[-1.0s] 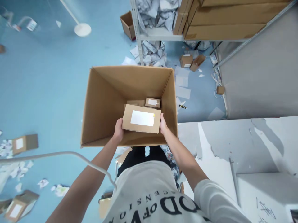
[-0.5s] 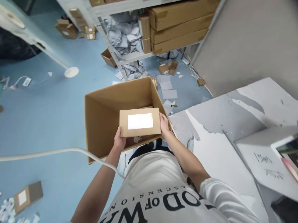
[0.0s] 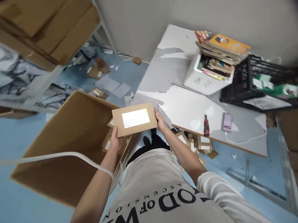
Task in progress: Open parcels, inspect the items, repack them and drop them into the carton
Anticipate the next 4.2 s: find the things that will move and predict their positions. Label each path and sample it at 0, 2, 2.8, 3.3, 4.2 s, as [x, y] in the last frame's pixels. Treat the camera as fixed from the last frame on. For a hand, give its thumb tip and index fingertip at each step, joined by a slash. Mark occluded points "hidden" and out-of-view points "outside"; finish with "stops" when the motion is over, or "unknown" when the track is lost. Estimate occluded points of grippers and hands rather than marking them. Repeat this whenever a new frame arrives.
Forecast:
small cardboard parcel: [135, 120] [186, 110] [188, 110] stops
left hand: [115, 126]/[120, 122] [174, 108]/[174, 106] [178, 105]/[174, 110] [175, 104]/[172, 110] [177, 106]/[174, 109]
right hand: [156, 112]/[152, 108] [196, 123]/[197, 119] [202, 115]/[200, 118] stops

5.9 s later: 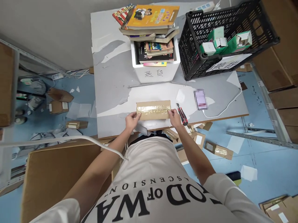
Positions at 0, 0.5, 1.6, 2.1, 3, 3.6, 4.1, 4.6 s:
red and black utility knife: [182, 115] [182, 115] [182, 115] [182, 115] [182, 115] [180, 112] [183, 111] [153, 108]
right hand: [169, 111]/[169, 112] [170, 108]/[169, 109] [169, 113]/[169, 114] [172, 115]/[169, 115] [168, 110]/[169, 111] [179, 115]/[180, 112] [183, 117]/[185, 114] [161, 112]/[152, 106]

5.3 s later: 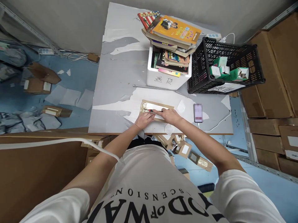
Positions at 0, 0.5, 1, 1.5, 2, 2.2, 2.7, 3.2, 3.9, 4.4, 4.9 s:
red and black utility knife: [157, 111] [183, 118] [182, 122] [180, 121] [181, 124] [180, 127] [188, 130] [178, 118] [171, 100] [172, 132] [180, 120]
left hand: [154, 120]/[156, 116] [153, 120]/[156, 116] [155, 122]/[156, 107] [154, 122]/[154, 104] [154, 122]/[154, 104] [155, 122]/[154, 105] [154, 119]/[153, 101] [145, 105]/[144, 105] [152, 132]/[149, 129] [153, 101]/[151, 95] [147, 104]/[144, 102]
right hand: [163, 115]/[153, 110] [194, 122]/[179, 116] [183, 127]/[184, 120] [180, 126]/[182, 119] [182, 130]/[181, 122] [182, 134]/[180, 125] [187, 134]/[186, 130] [178, 119]/[177, 119] [171, 101]/[171, 101] [174, 134]/[172, 130] [180, 122]/[178, 120]

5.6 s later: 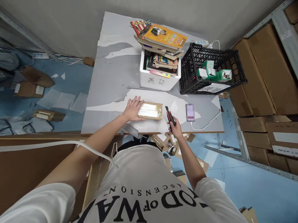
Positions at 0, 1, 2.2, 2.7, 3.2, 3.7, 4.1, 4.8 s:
left hand: [144, 119]/[143, 101] [146, 121]/[145, 103] [141, 118]/[146, 114] [143, 118]/[147, 114] [142, 130]/[145, 121] [143, 116]/[141, 118] [138, 117]/[134, 105] [140, 119]/[134, 105]

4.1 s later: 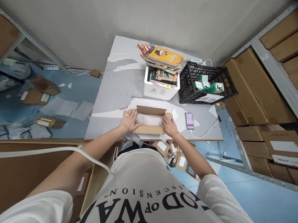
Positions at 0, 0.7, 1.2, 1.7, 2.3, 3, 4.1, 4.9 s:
small pink book: [151, 121] [146, 121] [144, 121] [155, 109] [141, 115] [144, 124] [144, 125] [145, 123]
white foam wrapping sheet: [149, 120] [144, 121] [143, 121] [159, 117] [134, 124] [137, 134] [131, 121] [132, 117]
left hand: [141, 123]/[138, 112] [143, 125]/[137, 112] [145, 123]/[139, 112] [143, 120]/[137, 110] [135, 118]/[136, 114] [137, 123]/[138, 123] [138, 124]/[140, 119] [135, 117]/[136, 115]
right hand: [163, 125]/[161, 120] [149, 123]/[143, 120] [148, 122]/[146, 122] [164, 112]/[169, 109] [170, 128]/[171, 124] [149, 129]/[149, 122] [156, 124]/[156, 118] [154, 118]/[159, 110]

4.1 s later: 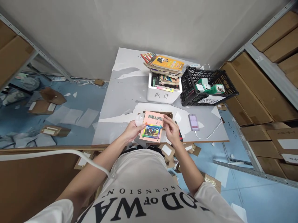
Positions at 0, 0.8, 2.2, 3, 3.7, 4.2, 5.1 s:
small pink book: [152, 126] [153, 125] [154, 118] [159, 122] [157, 120] [158, 110] [167, 63]
white foam wrapping sheet: [140, 123] [140, 120] [117, 118] stops
left hand: [147, 125]/[147, 122] [143, 120]/[144, 118] [148, 130]/[148, 129] [151, 132]/[150, 129] [151, 131]/[152, 133] [148, 122]/[150, 124] [138, 132]/[136, 130]
right hand: [164, 125]/[163, 119] [161, 120]/[165, 112] [165, 108]/[163, 108] [165, 110]/[158, 106] [160, 106]/[160, 110] [164, 97]/[161, 97] [187, 103]/[187, 99]

